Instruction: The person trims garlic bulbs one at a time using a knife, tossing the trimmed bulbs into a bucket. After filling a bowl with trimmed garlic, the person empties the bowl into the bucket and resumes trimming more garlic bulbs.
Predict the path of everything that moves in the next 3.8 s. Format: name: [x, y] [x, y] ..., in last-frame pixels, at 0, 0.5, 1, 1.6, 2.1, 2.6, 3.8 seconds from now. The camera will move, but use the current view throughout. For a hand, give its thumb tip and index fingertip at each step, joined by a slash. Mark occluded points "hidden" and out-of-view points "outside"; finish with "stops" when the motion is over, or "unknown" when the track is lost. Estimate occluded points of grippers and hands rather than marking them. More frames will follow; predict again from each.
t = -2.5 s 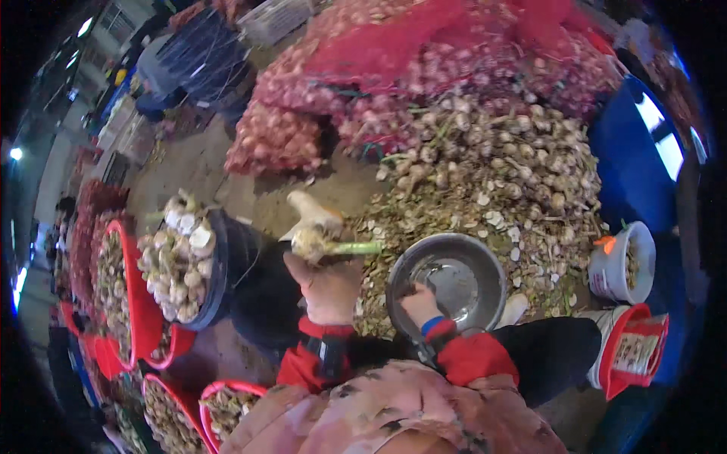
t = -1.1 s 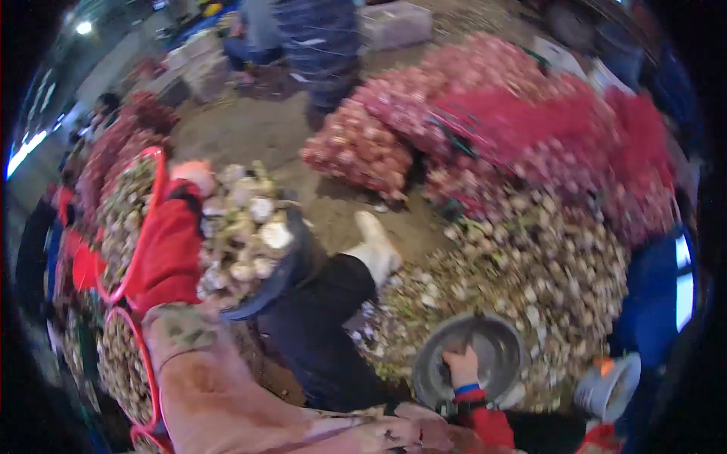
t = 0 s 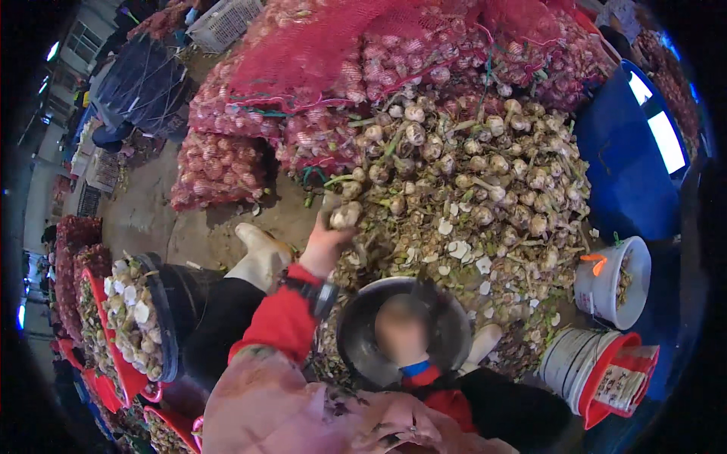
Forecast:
dark-bladed knife: [421, 291] [312, 345] [368, 314] [381, 301] [383, 305] [390, 306] [355, 323]
garlic bulb: [344, 216] [308, 335] [260, 343] [208, 361] [136, 390] hidden hidden
left hand: [349, 230]/[337, 200] [321, 356]/[307, 313] [283, 349]/[265, 320] [203, 372]/[200, 341] [134, 383]/[123, 384] [152, 376]/[139, 364] [344, 320]/[335, 279]
right hand: [375, 319]/[378, 310] [340, 344]/[336, 335] [368, 322]/[371, 309] [368, 326]/[368, 318] [369, 328]/[370, 316] [369, 327]/[372, 318] [363, 327]/[366, 315]

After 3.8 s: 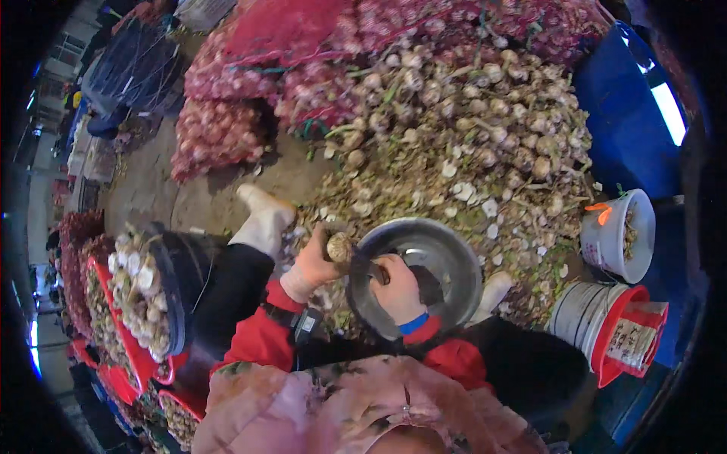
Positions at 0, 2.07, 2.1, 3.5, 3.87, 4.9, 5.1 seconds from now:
dark-bladed knife: [365, 270] [371, 260] [373, 256] [423, 243] [360, 283] [347, 299] [327, 306]
garlic bulb: [340, 247] [154, 329] [150, 326] hidden hidden hidden hidden
garlic bulb: hidden hidden hidden [356, 187] [324, 278] [273, 296] [282, 293]
left hand: [354, 265]/[342, 224] [168, 324]/[145, 312] [164, 322]/[142, 311] [354, 192]/[350, 172] [337, 292]/[316, 250] [285, 308]/[283, 279] [291, 307]/[290, 281]
right hand: [373, 273]/[376, 261] [366, 279]/[370, 272] [366, 280]/[370, 273] [389, 255]/[393, 242] [349, 288]/[349, 270] [355, 293]/[351, 285] [338, 300]/[333, 291]

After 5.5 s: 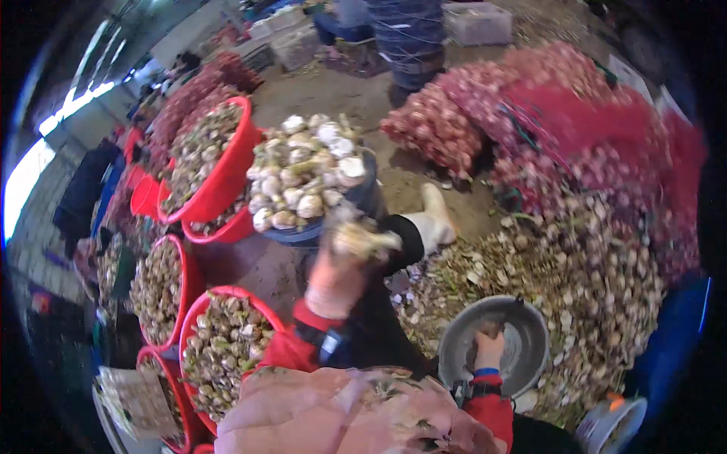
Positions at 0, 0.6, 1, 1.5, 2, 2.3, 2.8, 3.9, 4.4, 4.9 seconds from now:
dark-bladed knife: [501, 319] [503, 321] [483, 314] [504, 322] [514, 332] [527, 339] [528, 346] [434, 318] [446, 316] [481, 319]
garlic bulb: [350, 238] [240, 186] hidden hidden hidden hidden hidden hidden hidden hidden
garlic bulb with green stalk: hidden hidden hidden hidden [569, 236] [496, 281] hidden [456, 309] [437, 262] [406, 251]
left hand: [355, 244]/[352, 210] [237, 182]/[229, 174] [203, 167]/[195, 150] [576, 223]/[577, 208] [570, 243]/[571, 223] [475, 259]/[473, 250] [449, 292]/[463, 275] [458, 333]/[466, 295] [435, 261]/[453, 255] [429, 274]/[427, 252]
right hand: [477, 329]/[484, 322] [474, 340]/[480, 332] [466, 327]/[470, 323] [484, 321]/[488, 318] [495, 327]/[499, 323] [503, 329]/[509, 326] [501, 338]/[508, 335] [465, 330]/[469, 322] [455, 325]/[464, 316] [465, 323]/[468, 319]

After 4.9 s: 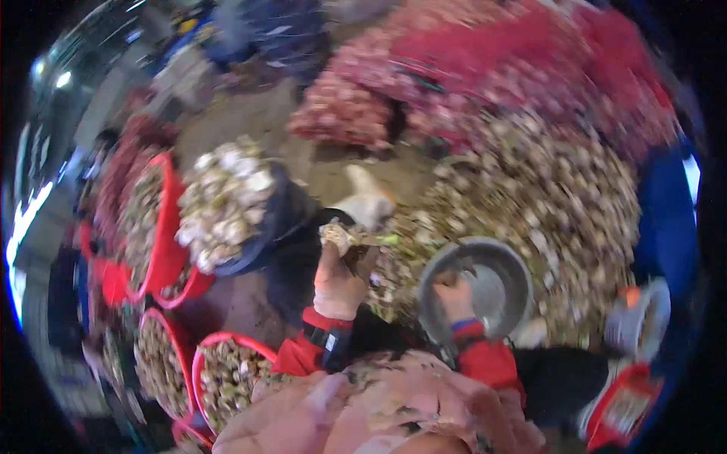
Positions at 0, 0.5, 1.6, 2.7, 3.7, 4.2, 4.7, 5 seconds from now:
dark-bladed knife: [452, 274] [467, 262] [437, 267] [511, 278] [395, 282] [450, 269] [436, 281] [475, 264]
garlic bulb with green stalk: [335, 237] [163, 247] hidden hidden hidden hidden hidden hidden
large garlic bulb with thick stalk: hidden hidden hidden [517, 155] [404, 262] [369, 243] [367, 238] [254, 224]
left hand: [365, 250]/[357, 230] [168, 242]/[152, 238] [185, 243]/[172, 229] [513, 167]/[516, 139] [417, 290]/[407, 244] [383, 255]/[380, 229] [347, 237]/[377, 221] [244, 240]/[255, 216]
right hand: [437, 283]/[440, 278] [447, 287]/[452, 278] [436, 280]/[440, 273] [483, 275]/[488, 269] [427, 287]/[423, 274] [448, 271]/[457, 259] [435, 275]/[438, 267] [445, 277]/[451, 271]

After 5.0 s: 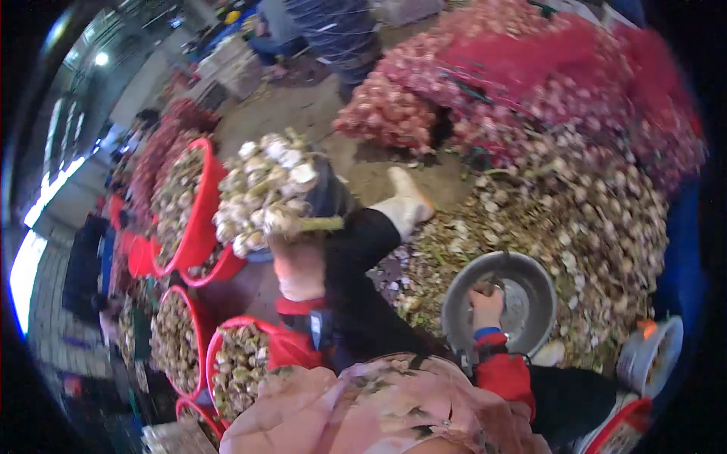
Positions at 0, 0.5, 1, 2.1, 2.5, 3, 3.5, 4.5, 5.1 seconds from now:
dark-bladed knife: [494, 276] [488, 274] [489, 271] [505, 277] [560, 300] [532, 287] [499, 277] [503, 291] [431, 284]
large garlic bulb with thick stalk: [281, 222] [256, 208] [236, 203] hidden hidden hidden hidden hidden hidden
garlic bulb: hidden hidden hidden hidden [402, 303] [362, 270] hidden hidden hidden
garlic bulb with green stalk: hidden hidden hidden hidden hidden hidden hidden [536, 174] [445, 267]
left hand: [269, 237]/[281, 215] [271, 208]/[237, 195] [251, 199]/[217, 181] [246, 134]/[244, 127] [384, 306]/[390, 291] [369, 281]/[361, 261] [251, 160]/[248, 159] [534, 181]/[534, 162] [446, 290]/[449, 249]
right hand: [463, 287]/[470, 281] [465, 291]/[469, 286] [467, 290]/[471, 284] [482, 291]/[485, 286] [521, 311]/[525, 306] [496, 301]/[501, 296] [476, 291]/[481, 285] [482, 294]/[482, 290] [454, 294]/[454, 282]

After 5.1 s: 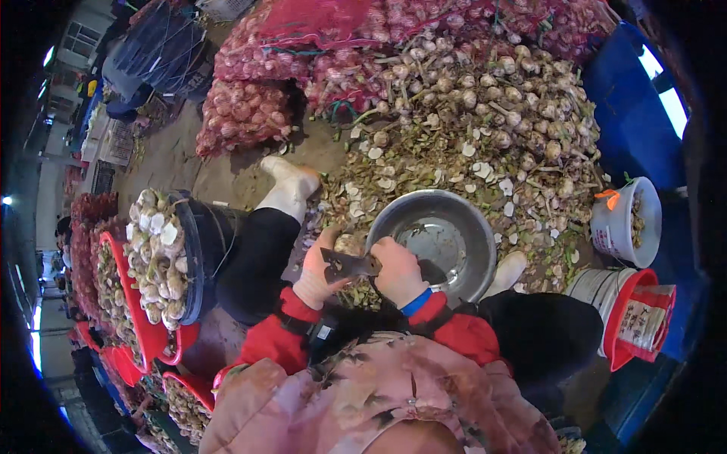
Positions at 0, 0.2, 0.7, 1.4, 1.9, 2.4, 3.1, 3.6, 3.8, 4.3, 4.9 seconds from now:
dark-bladed knife: [348, 264] [376, 258] [367, 259] [408, 226] [415, 227] [446, 234] [398, 241] [403, 243] [417, 230] [366, 243] [414, 221]
garlic bulb with green stalk: [349, 245] [339, 260] [290, 239] [117, 225] hidden hidden hidden hidden hidden hidden hidden
garlic bulb: hidden hidden hidden hidden hidden [464, 99] [376, 215] [325, 279] [311, 264] [299, 254] [121, 257]
left hand: [361, 268]/[346, 224] [356, 275]/[333, 237] [272, 248]/[294, 225] [120, 217]/[102, 220] [144, 181]/[134, 167] [461, 109]/[462, 93] [384, 236]/[376, 186] [344, 285]/[318, 250] [331, 272]/[306, 239] [329, 265]/[321, 251] [131, 259]/[105, 248]
right hand: [377, 263]/[371, 251] [389, 258]/[385, 248] [367, 264]/[365, 248] [399, 254]/[400, 243] [394, 246]/[396, 238] [423, 238]/[428, 230] [405, 246]/[407, 233] [402, 252]/[400, 237] [407, 241]/[408, 225] [366, 259]/[365, 246] [401, 245]/[404, 236]

